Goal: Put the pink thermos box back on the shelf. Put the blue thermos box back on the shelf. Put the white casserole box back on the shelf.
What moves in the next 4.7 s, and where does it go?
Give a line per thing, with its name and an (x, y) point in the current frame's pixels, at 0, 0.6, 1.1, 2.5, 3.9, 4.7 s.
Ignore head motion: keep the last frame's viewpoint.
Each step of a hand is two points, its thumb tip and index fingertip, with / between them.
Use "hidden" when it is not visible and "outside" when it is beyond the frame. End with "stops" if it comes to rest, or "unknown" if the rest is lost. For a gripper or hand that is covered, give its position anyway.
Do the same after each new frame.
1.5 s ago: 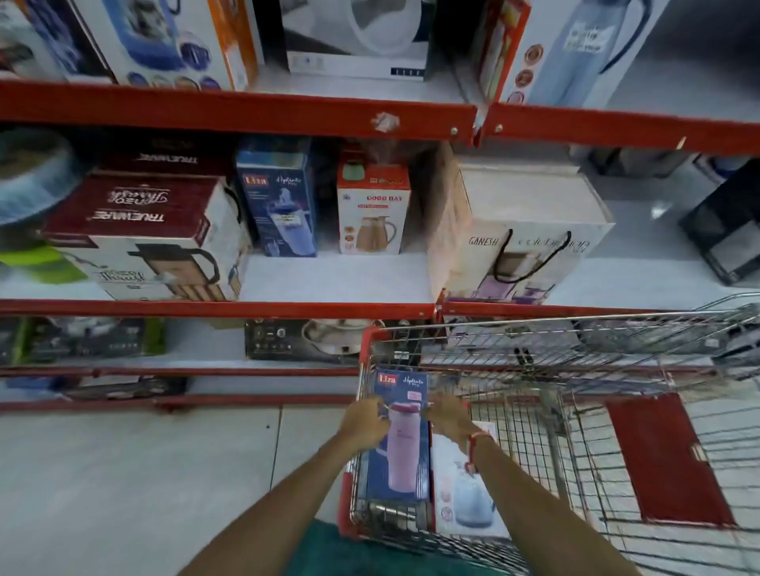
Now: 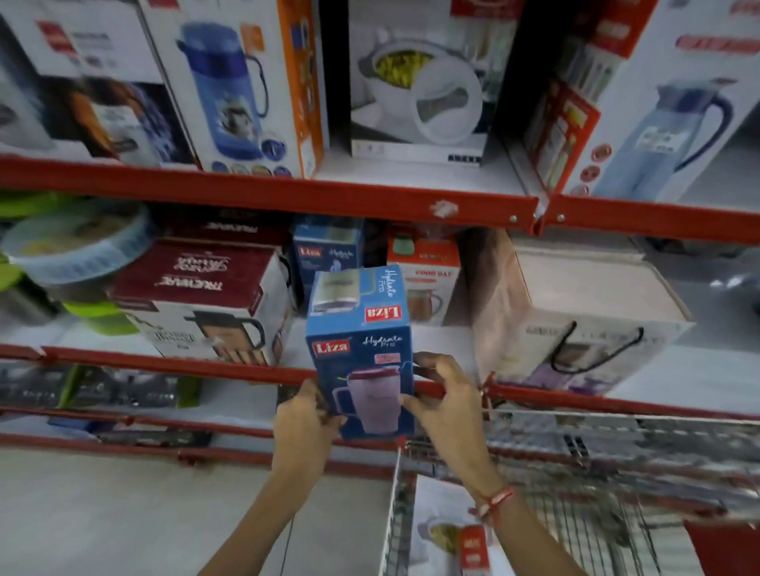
blue Liza box with pink thermos picture: (361, 356) (323, 306) (316, 306) stops
red and white Good Day box with blue thermos picture: (484, 553) outside outside (435, 336) (423, 319) (423, 319)
white Rishabh casserole box: (442, 528) (442, 528) (442, 528) (442, 528) (464, 535) (472, 467)
left hand: (345, 411)/(330, 396) (286, 339)/(281, 327) (378, 446)/(380, 433) (397, 374)/(385, 347) (427, 559)/(415, 531) (411, 499)/(390, 456)
right hand: (400, 399)/(412, 364) (349, 338)/(355, 324) (458, 479)/(461, 465) (464, 383)/(476, 369) (488, 567)/(514, 556) (538, 497)/(553, 472)

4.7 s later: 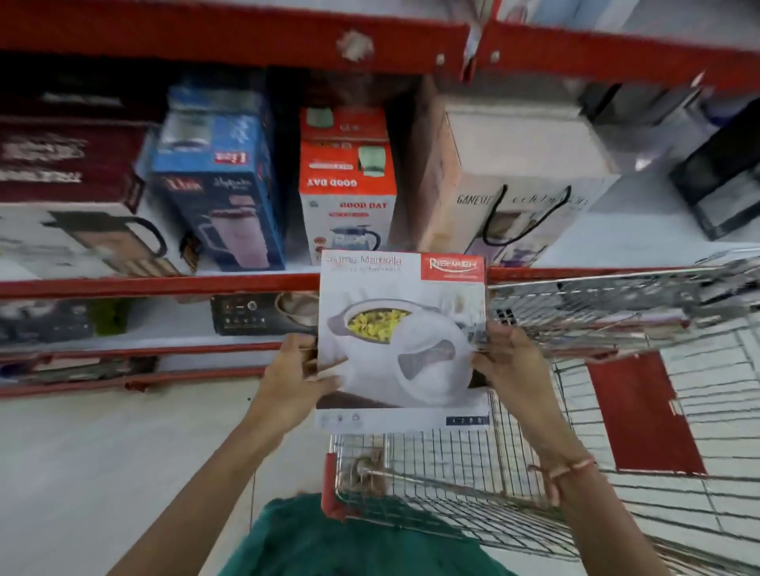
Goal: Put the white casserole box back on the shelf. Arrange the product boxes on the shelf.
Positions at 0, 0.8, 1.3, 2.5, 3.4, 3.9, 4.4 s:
blue Liza box with pink thermos picture: (221, 196) (221, 196) (221, 196) (179, 182) (44, 103) stops
white Rishabh casserole box: (403, 340) (331, 64) outside outside outside outside outside
left hand: (348, 379)/(325, 345) (238, 207)/(159, 37) outside (164, 166)/(150, 145) (322, 222)/(321, 185) (248, 76)/(251, 24) outside
right hand: (468, 358)/(482, 335) (477, 161)/(517, 94) outside (217, 221)/(252, 136) (367, 222)/(388, 183) (385, 45)/outside outside

